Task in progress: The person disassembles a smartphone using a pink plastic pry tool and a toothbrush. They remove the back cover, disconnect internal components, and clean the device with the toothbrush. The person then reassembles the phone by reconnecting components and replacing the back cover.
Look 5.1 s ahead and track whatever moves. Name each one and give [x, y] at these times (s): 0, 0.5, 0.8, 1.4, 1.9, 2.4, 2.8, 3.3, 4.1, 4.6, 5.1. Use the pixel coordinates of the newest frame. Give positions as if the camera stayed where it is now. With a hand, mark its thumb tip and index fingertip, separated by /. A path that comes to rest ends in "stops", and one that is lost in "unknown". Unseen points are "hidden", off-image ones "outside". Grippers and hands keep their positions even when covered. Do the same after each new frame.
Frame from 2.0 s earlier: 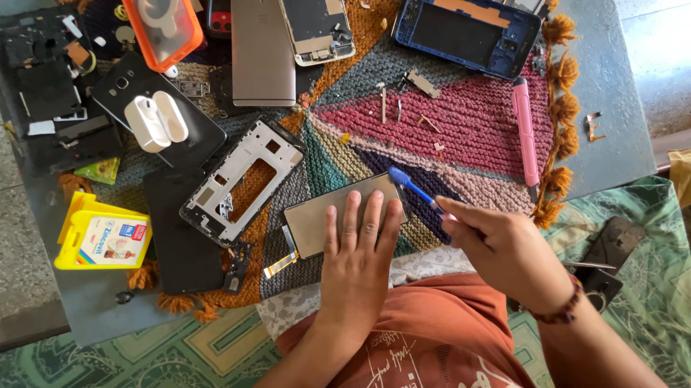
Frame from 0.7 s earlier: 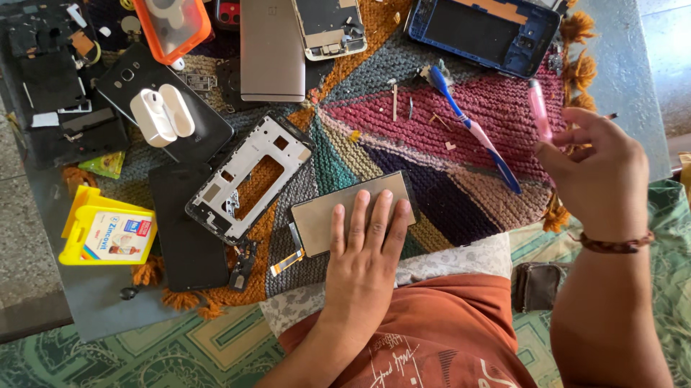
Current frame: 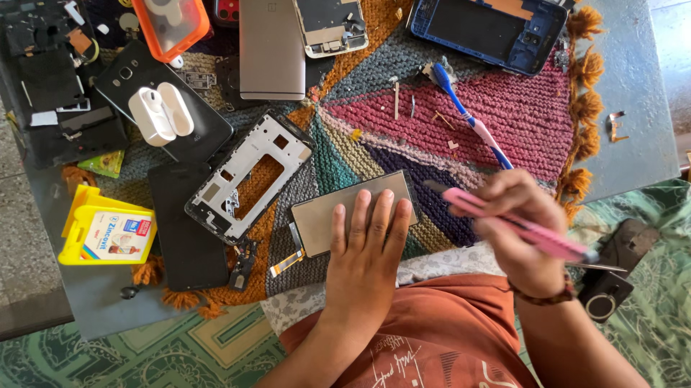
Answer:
pink utility knife: [516, 225] [484, 230] [484, 231] [480, 233] [457, 249] [460, 248] [458, 248] [455, 248] [457, 247] [444, 250] [454, 251]
right hand: [479, 220]/[487, 215] [440, 213]/[458, 209] [441, 210]/[458, 211] [436, 211]/[455, 214] [424, 221]/[435, 225] [425, 219]/[437, 223] [424, 219]/[437, 224] [422, 221]/[434, 225] [425, 220]/[435, 224] [417, 219]/[426, 222] [423, 221]/[434, 226]

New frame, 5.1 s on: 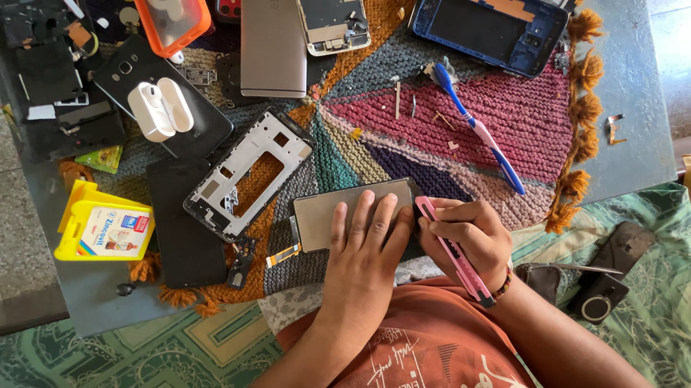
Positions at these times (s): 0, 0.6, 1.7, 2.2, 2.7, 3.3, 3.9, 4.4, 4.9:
pink utility knife: [453, 250] [446, 245] [482, 240] [435, 220] [422, 223] [532, 203] [506, 260] [490, 269] [505, 255]
phone display panel with ribbon cable: [354, 216] [357, 219] [358, 217] [359, 220] [358, 218] [358, 217] [362, 205] [367, 203] [368, 202]
left hand: [392, 247]/[403, 209] [396, 252]/[406, 216] [395, 249]/[407, 212] [397, 251]/[407, 215] [395, 250]/[406, 213] [396, 250]/[407, 212] [408, 245]/[385, 187] [407, 253]/[385, 203] [372, 247]/[385, 197]
right hand: [422, 221]/[433, 225] [417, 218]/[429, 219] [442, 212]/[458, 215] [436, 199]/[418, 184] [413, 194]/[411, 189] [483, 149]/[492, 160] [455, 237]/[469, 228] [448, 236]/[466, 237] [454, 229]/[476, 231]

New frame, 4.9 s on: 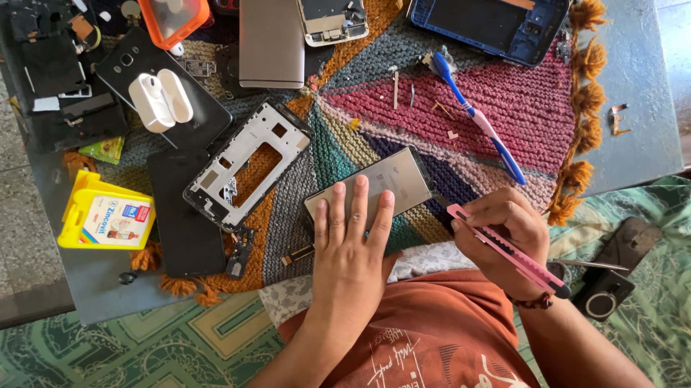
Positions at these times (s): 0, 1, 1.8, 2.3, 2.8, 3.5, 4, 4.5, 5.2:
pink utility knife: [505, 248] [501, 252] [495, 247] [501, 249] [477, 242] [629, 215] [490, 215] [471, 229] [447, 232]
phone display panel with ribbon cable: [368, 195] [367, 196] [367, 195] [366, 196] [367, 195] [379, 200] [390, 206] [383, 218] [391, 220]
left hand: [373, 240]/[385, 190] [384, 232]/[416, 191] [381, 232]/[415, 191] [381, 233]/[414, 193] [374, 234]/[413, 192] [418, 254]/[424, 207] [431, 278]/[415, 236] [417, 249]/[406, 217] [413, 258]/[384, 206]
right hand: [455, 221]/[476, 223] [452, 225]/[471, 227] [450, 222]/[467, 221] [453, 223]/[472, 222] [456, 222]/[452, 212] [609, 166]/[559, 187] [449, 187]/[457, 181] [419, 210]/[431, 202] [406, 210]/[416, 207]

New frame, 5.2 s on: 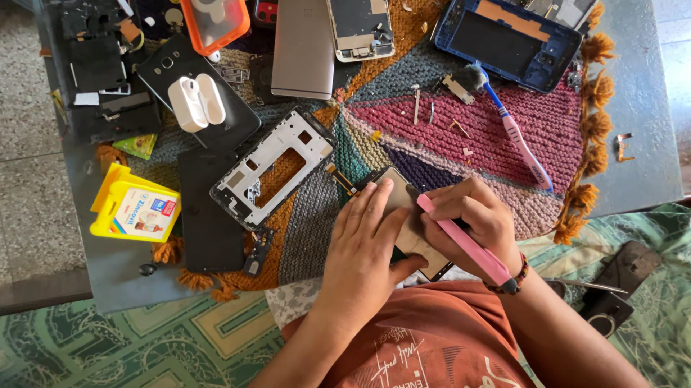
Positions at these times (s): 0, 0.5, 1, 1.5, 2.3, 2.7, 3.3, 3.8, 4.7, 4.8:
pink utility knife: [462, 239] [456, 239] [448, 242] [462, 238] [450, 240] stops
right hand: [423, 215]/[434, 213] [420, 217]/[426, 214] [422, 226]/[420, 216] [420, 214]/[434, 212] [416, 220]/[422, 212] stops

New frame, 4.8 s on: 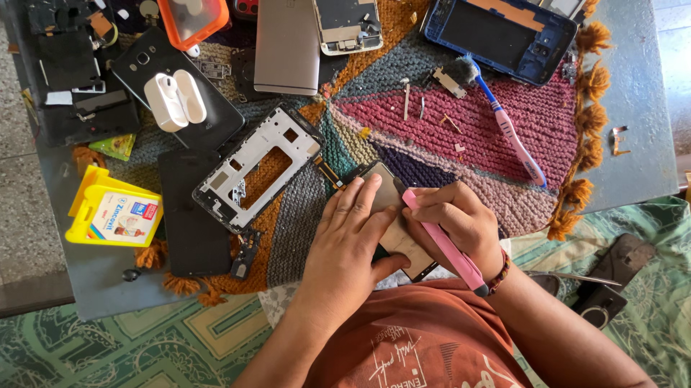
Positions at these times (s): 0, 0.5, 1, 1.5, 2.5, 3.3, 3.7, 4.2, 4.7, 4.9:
pink utility knife: [444, 240] [445, 239] [446, 240] [460, 237] [460, 129] [483, 248] [479, 205] [633, 137] [581, 125] [593, 130]
phone display panel with ribbon cable: [394, 221] [395, 220] [394, 220] [396, 221] [395, 218] [394, 198] [390, 167] [391, 160] stops
left hand: [409, 264]/[393, 208] [409, 263]/[393, 208] [409, 264]/[391, 208] [408, 263]/[390, 211] [410, 258]/[387, 206] [346, 230]/[336, 194] [354, 237]/[342, 203] [321, 206]/[304, 171] [325, 204]/[299, 177] [339, 205]/[314, 171]
right hand: [404, 215]/[414, 214] [406, 216]/[416, 214] [404, 217]/[413, 213] [414, 197]/[426, 195] [449, 90]/[443, 80] [461, 239]/[440, 216] [462, 189]/[446, 167] [589, 126]/[593, 144] [540, 142]/[566, 135] [509, 161]/[529, 145]

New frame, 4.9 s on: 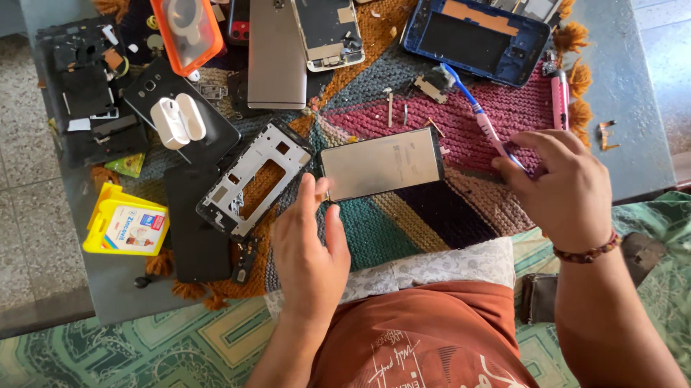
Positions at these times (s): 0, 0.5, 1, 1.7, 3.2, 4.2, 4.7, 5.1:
blue and pink toothbrush: [486, 126] [503, 157] [444, 221] [456, 207] [449, 216] [481, 204] [481, 180] [518, 198]
phone display panel with ribbon cable: [380, 164] [380, 164] [396, 154] [401, 152] [401, 156] [387, 180] stops
left hand: [334, 209]/[306, 177] [345, 196]/[344, 171] [365, 197]/[357, 169] [366, 195]/[341, 155] [369, 198]/[366, 175] [444, 261]/[434, 186] [435, 256]/[435, 187] [433, 259]/[435, 187]
right hand: [502, 161]/[521, 144] [523, 178]/[513, 157] [448, 244]/[431, 212] [462, 234]/[450, 202] [453, 241]/[439, 209] [492, 230]/[483, 201] [489, 204]/[481, 178] [525, 220]/[519, 192]

